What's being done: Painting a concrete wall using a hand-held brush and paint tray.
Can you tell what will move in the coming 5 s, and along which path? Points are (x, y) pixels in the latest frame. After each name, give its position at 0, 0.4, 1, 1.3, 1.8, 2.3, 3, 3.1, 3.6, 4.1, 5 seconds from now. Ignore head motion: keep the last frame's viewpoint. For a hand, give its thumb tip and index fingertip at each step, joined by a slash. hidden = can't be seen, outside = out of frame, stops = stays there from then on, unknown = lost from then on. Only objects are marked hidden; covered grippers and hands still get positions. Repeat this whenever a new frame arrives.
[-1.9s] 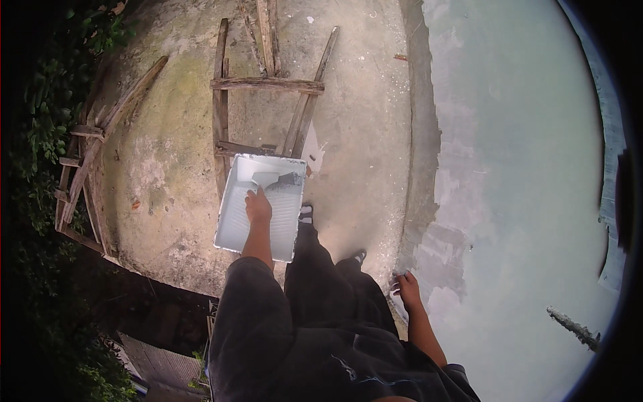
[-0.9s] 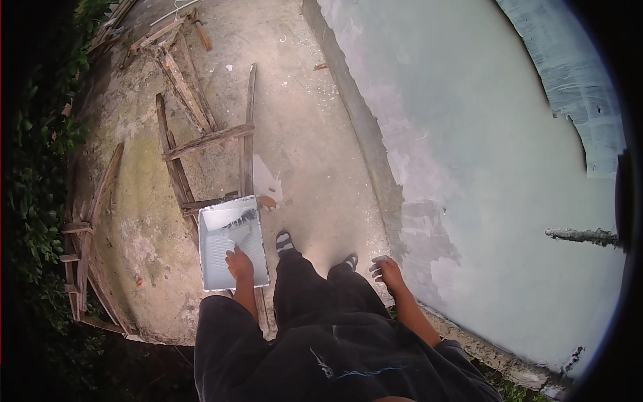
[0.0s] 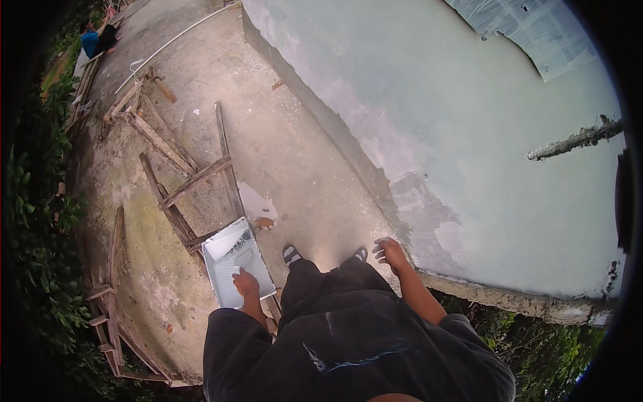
wide paint brush with pale blue handle: (243, 260) (241, 261) (298, 181) (383, 172) (404, 182) (398, 172) (383, 182) (381, 182) (372, 189) (389, 176) (386, 192)
left hand: (246, 273)/(242, 271) (243, 273)/(239, 269) (294, 211)/(287, 202) (367, 195)/(364, 184) (390, 201)/(380, 189) (358, 231)/(352, 226) (350, 229)/(347, 226) (351, 226)/(348, 224) (361, 226)/(358, 225) stops
right hand: (381, 243)/(376, 243) (378, 239)/(373, 240) (364, 221)/(359, 225) (380, 191)/(366, 193) (398, 189)/(396, 189) (389, 175)/(388, 174) (375, 184)/(376, 184) (373, 185)/(373, 185) (369, 192)/(368, 192) (388, 181)/(386, 181) (379, 196)/(377, 197)

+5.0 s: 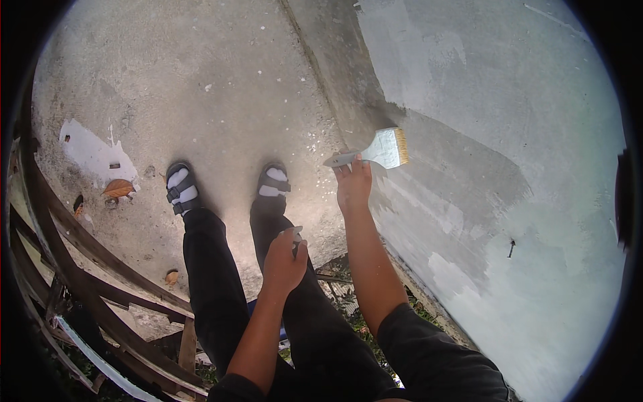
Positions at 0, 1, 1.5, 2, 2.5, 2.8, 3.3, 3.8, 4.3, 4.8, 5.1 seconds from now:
wide paint brush with pale blue handle: (380, 150) (528, 206) (347, 118) (441, 121) (453, 120) (374, 88) (546, 184) (504, 297) (384, 261) (457, 185) (476, 170)
left hand: (303, 244)/(298, 232) (301, 234)/(297, 224) (302, 235)/(299, 224) (300, 234)/(297, 222) (297, 233)/(294, 221) (292, 239)/(288, 227) (231, 312)/(224, 296) (94, 393)/(78, 365) unknown
right hand: (361, 156)/(355, 152) (502, 214)/(496, 187) (339, 120)/(333, 118) (451, 147)/(434, 129) (416, 118)/(408, 107) (345, 102)/(338, 100) (539, 215)/(530, 200) (486, 323)/(471, 324) (366, 272)/(359, 269) (433, 212)/(418, 212) (462, 193)/(441, 185)

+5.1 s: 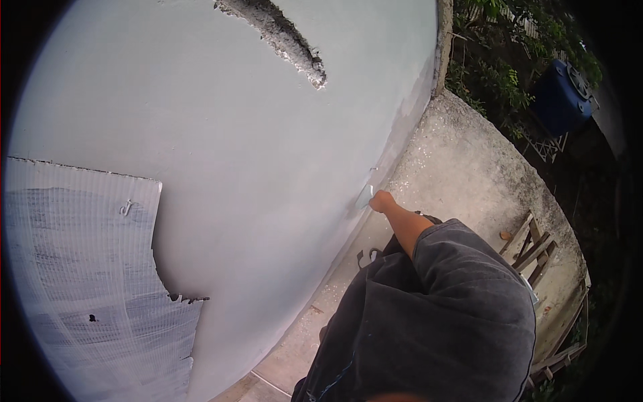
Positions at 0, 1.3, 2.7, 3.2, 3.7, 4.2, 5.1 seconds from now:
wide paint brush with pale blue handle: (365, 197) (503, 252) (482, 315) (484, 314) (499, 313) (541, 279) (434, 127)
left hand: (330, 315)/(327, 314) (333, 260)/(332, 260) (365, 246)/(364, 238) (385, 239)/(385, 231) (380, 240)/(379, 233) (368, 245)/(366, 239) (352, 262)/(350, 257)
right hand: (375, 202)/(378, 205) (493, 270)/(493, 268) (471, 319)/(469, 319) (478, 321)/(476, 322) (492, 318)/(491, 315) (524, 290)/(527, 286) (446, 137)/(447, 140)

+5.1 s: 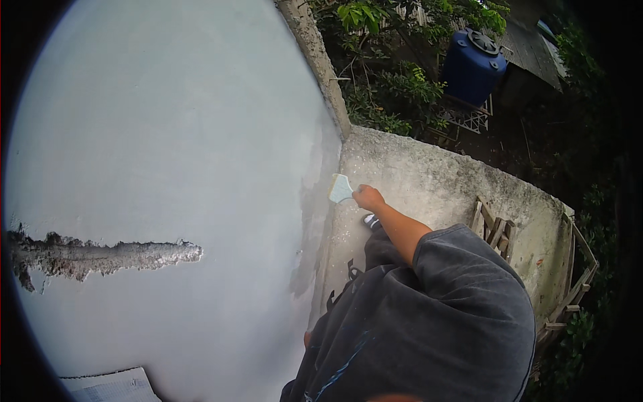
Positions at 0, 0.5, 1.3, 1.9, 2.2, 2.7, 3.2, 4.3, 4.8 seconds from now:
wide paint brush with pale blue handle: (342, 189) (318, 181) (329, 183) (339, 186) (329, 188) (318, 180) (330, 184) (323, 163) (336, 197)
left hand: (320, 327)/(317, 324) (343, 335)/(340, 334) (360, 333)/(357, 339) (362, 349)/(357, 348) (363, 359)/(357, 355) (340, 332)/(335, 332) (346, 335)/(339, 332) (374, 331)/(369, 329) (370, 325)/(364, 324)
right hand: (355, 194)/(359, 195) (332, 181)/(336, 181) (342, 185)/(344, 182) (342, 192)/(344, 195) (336, 193)/(337, 196) (332, 185)/(333, 189) (337, 190)/(338, 193) (338, 163)/(340, 163) (346, 197)/(348, 199)

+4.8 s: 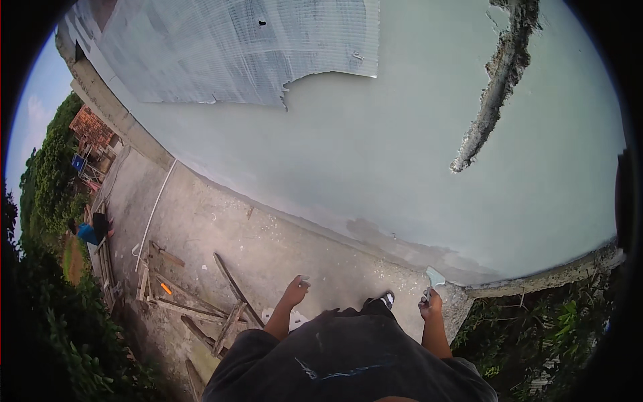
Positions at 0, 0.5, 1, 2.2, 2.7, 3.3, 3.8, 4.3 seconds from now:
wide paint brush with pale blue handle: (434, 279) (291, 203) (271, 258) (268, 369) (279, 366) (283, 366) stops
left hand: (306, 285)/(308, 279) (306, 286)/(311, 281) (293, 278)/(299, 270) (281, 374)/(279, 377) (289, 370)/(283, 372) (292, 371)/(288, 373) stops
right hand: (431, 288)/(430, 289) (341, 256)/(342, 255) (297, 274)/(296, 274) (316, 288)/(319, 293) (340, 300)/(343, 306) (333, 299)/(336, 305) (322, 300)/(326, 305) (312, 298)/(314, 302)

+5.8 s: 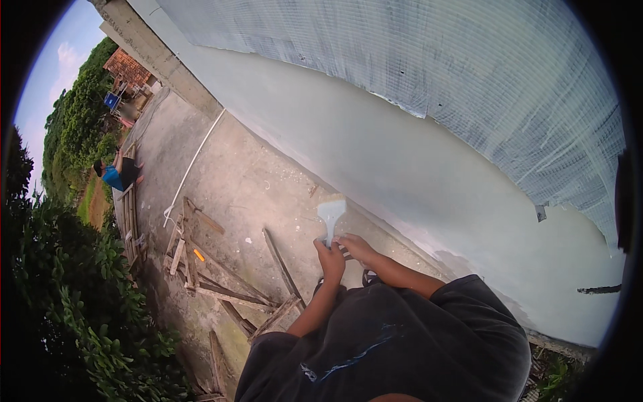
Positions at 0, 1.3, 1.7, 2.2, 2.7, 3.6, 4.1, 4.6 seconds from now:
wide paint brush with pale blue handle: (331, 213) (306, 168) (300, 165) (293, 172) (282, 185) (306, 182) (299, 165) (311, 185)
left hand: (333, 240)/(328, 239) (210, 190)/(213, 189) (211, 142)/(215, 142) (234, 125)/(238, 126) (240, 137)/(243, 140) (244, 168)/(248, 168) stops
right hand: (338, 238)/(333, 242) (310, 180)/(309, 182) (300, 175)/(299, 180) (283, 181)/(284, 184) (271, 191)/(274, 196) (297, 185)/(298, 187) (288, 172)/(290, 173) (302, 187)/(304, 189)

